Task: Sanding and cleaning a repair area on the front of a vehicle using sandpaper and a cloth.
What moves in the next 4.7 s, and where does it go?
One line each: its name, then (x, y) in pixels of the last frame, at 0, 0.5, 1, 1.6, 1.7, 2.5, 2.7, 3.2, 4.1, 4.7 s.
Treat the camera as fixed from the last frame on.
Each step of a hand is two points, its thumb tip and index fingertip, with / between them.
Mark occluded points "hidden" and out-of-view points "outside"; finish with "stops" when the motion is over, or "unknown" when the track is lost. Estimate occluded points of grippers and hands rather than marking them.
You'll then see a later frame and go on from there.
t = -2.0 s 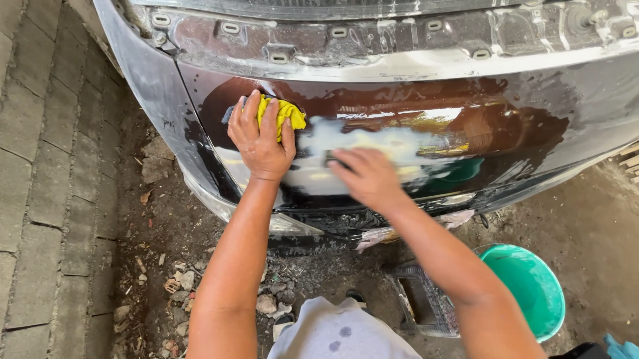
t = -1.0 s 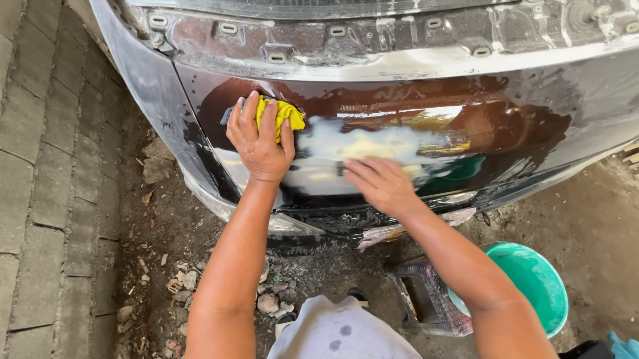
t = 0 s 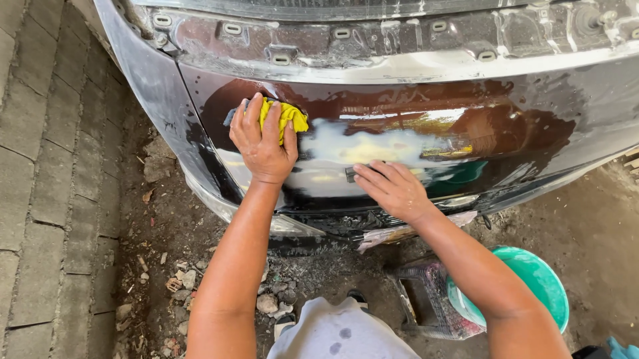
yellow cloth: (280, 118) (280, 118) (282, 120) (275, 120) (296, 119) (408, 144) (305, 127) (258, 114) stops
dark sandpaper block: (357, 175) (363, 170) (424, 153) (417, 151) (371, 153) (470, 144) (422, 149) (403, 149) (374, 150) (393, 154)
left hand: (290, 122)/(276, 103) (290, 122)/(276, 104) (290, 123)/(278, 104) (288, 121)/(274, 103) (306, 124)/(295, 103) (410, 160)/(421, 139) (322, 140)/(320, 110) (276, 122)/(262, 93) stops
right hand: (374, 186)/(358, 174) (379, 180)/(364, 169) (414, 155)/(419, 146) (400, 149)/(415, 145) (361, 153)/(371, 146) (457, 147)/(474, 140) (409, 151)/(421, 141) (382, 151)/(396, 143) (363, 146)/(373, 138) (374, 154)/(384, 147)

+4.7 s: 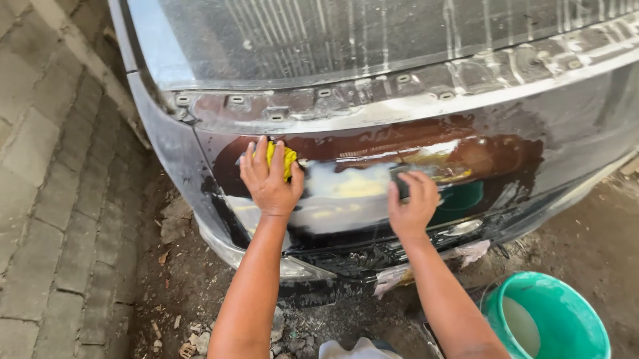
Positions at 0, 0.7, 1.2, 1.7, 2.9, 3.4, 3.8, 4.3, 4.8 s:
yellow cloth: (276, 159) (276, 157) (277, 157) (276, 159) (330, 185) (276, 157) stops
dark sandpaper block: (402, 182) (398, 180) (410, 179) (416, 182) (423, 183) (377, 193) (327, 199) stops
left hand: (295, 161)/(281, 140) (293, 160)/(279, 139) (294, 161)/(280, 140) (293, 162)/(277, 140) (338, 195)/(335, 168) (289, 158)/(266, 137) (291, 160)/(269, 139) stops
right hand: (384, 185)/(393, 177) (387, 181)/(399, 173) (399, 178)/(413, 172) (396, 180)/(407, 174) (411, 189)/(420, 178) (385, 203)/(373, 194) (333, 211)/(319, 201) (329, 212)/(314, 203) (333, 211)/(314, 206)

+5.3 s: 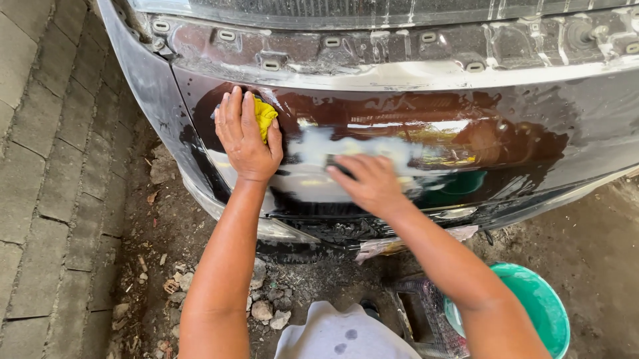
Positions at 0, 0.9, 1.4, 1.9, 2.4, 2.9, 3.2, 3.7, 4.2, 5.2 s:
dark sandpaper block: (341, 166) (341, 167) (315, 168) (356, 164) (412, 176) (345, 169) (400, 173) (414, 177) (380, 170) (305, 170)
right hand: (351, 177)/(331, 169) (358, 181)/(333, 169) (325, 180)/(306, 169) (362, 179)/(346, 167) (418, 187)/(401, 175) (357, 180)/(336, 171) (403, 182)/(389, 177) (422, 188)/(405, 178) (388, 180)/(370, 173) (313, 182)/(294, 171)

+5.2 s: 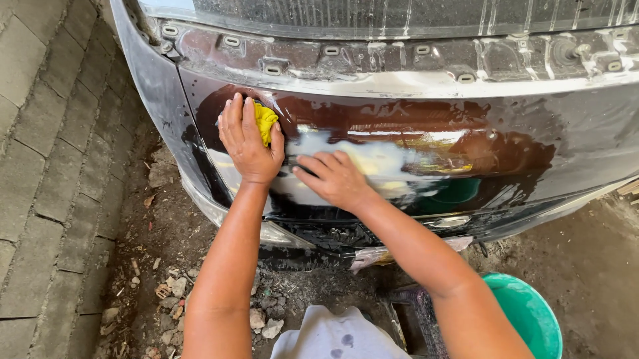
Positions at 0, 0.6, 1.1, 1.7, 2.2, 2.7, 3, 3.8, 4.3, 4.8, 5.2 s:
yellow cloth: (260, 122) (258, 123) (264, 131) (265, 134) stops
dark sandpaper block: (307, 168) (361, 174) (380, 175) (388, 171) (336, 169) (364, 169) (416, 175) (382, 174) (386, 176) (392, 178) (384, 177)
left hand: (275, 123)/(247, 99) (274, 124)/(245, 101) (281, 131)/(252, 110) (282, 133)/(253, 112) (284, 135)/(255, 113) (282, 134)/(253, 112) (283, 134)/(254, 114) (282, 135)/(249, 117) stops
right hand: (314, 179)/(296, 168) (369, 182)/(352, 175) (384, 186)/(373, 178) (390, 180)/(377, 174) (347, 180)/(327, 172) (367, 183)/(357, 174) (414, 186)/(405, 179) (383, 185)/(373, 178) (388, 186)/(378, 179) (394, 189)/(384, 181) (389, 189)/(377, 181)

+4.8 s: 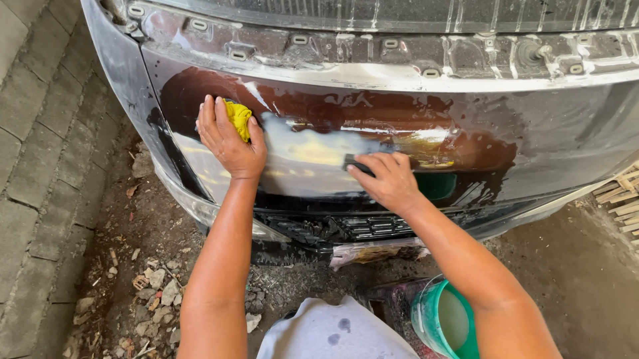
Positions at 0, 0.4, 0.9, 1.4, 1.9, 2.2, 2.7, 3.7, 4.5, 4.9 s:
yellow cloth: (235, 119) (233, 120) (226, 116) (223, 118) (222, 119) (223, 119) (223, 118) (226, 118) (249, 120) (249, 120)
dark sandpaper block: (358, 165) (350, 164) (302, 159) (277, 155) (288, 158) (300, 158) (273, 152) (361, 161) (342, 160) (382, 165)
left hand: (251, 118)/(217, 98) (250, 119)/(217, 98) (244, 119)/(215, 93) (240, 121)/(208, 96) (241, 121)/(209, 97) (241, 122)/(210, 97) (240, 120)/(210, 96) (243, 117)/(208, 97) (265, 118)/(234, 99) (266, 119)/(236, 99)
right hand: (361, 176)/(350, 167) (356, 176)/(343, 167) (313, 174)/(296, 163) (287, 170)/(270, 158) (296, 169)/(276, 157) (311, 169)/(292, 158) (281, 168)/(264, 155) (369, 174)/(354, 163) (350, 170)/(334, 161) (387, 176)/(374, 166)

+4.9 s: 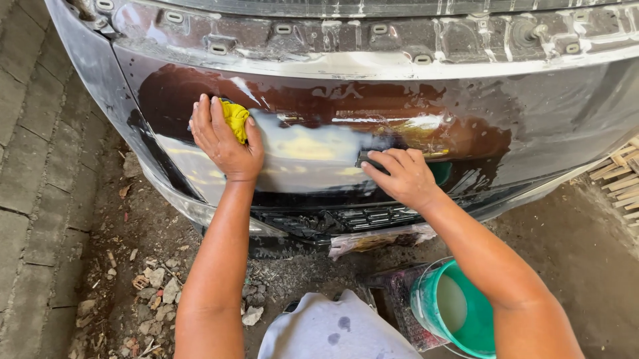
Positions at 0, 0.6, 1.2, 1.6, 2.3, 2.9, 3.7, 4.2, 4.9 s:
yellow cloth: (231, 120) (230, 120) (228, 120) (221, 122) (198, 123) (200, 123) (347, 148) (223, 105) (229, 111)
dark sandpaper block: (371, 161) (372, 160) (351, 159) (352, 157) (306, 155) (332, 149) (405, 144) (307, 147) (347, 158)
left hand: (249, 117)/(214, 97) (248, 118)/(212, 97) (246, 117)/(210, 98) (237, 122)/(203, 100) (216, 121)/(178, 99) (219, 124)/(183, 100) (335, 153)/(365, 136) (237, 105)/(208, 79) (246, 112)/(218, 86)
right hand: (378, 172)/(364, 162) (379, 171)/(364, 162) (359, 168)/(344, 161) (355, 168)/(340, 160) (317, 168)/(298, 157) (331, 163)/(319, 155) (399, 154)/(406, 142) (315, 161)/(304, 149) (351, 173)/(341, 161)

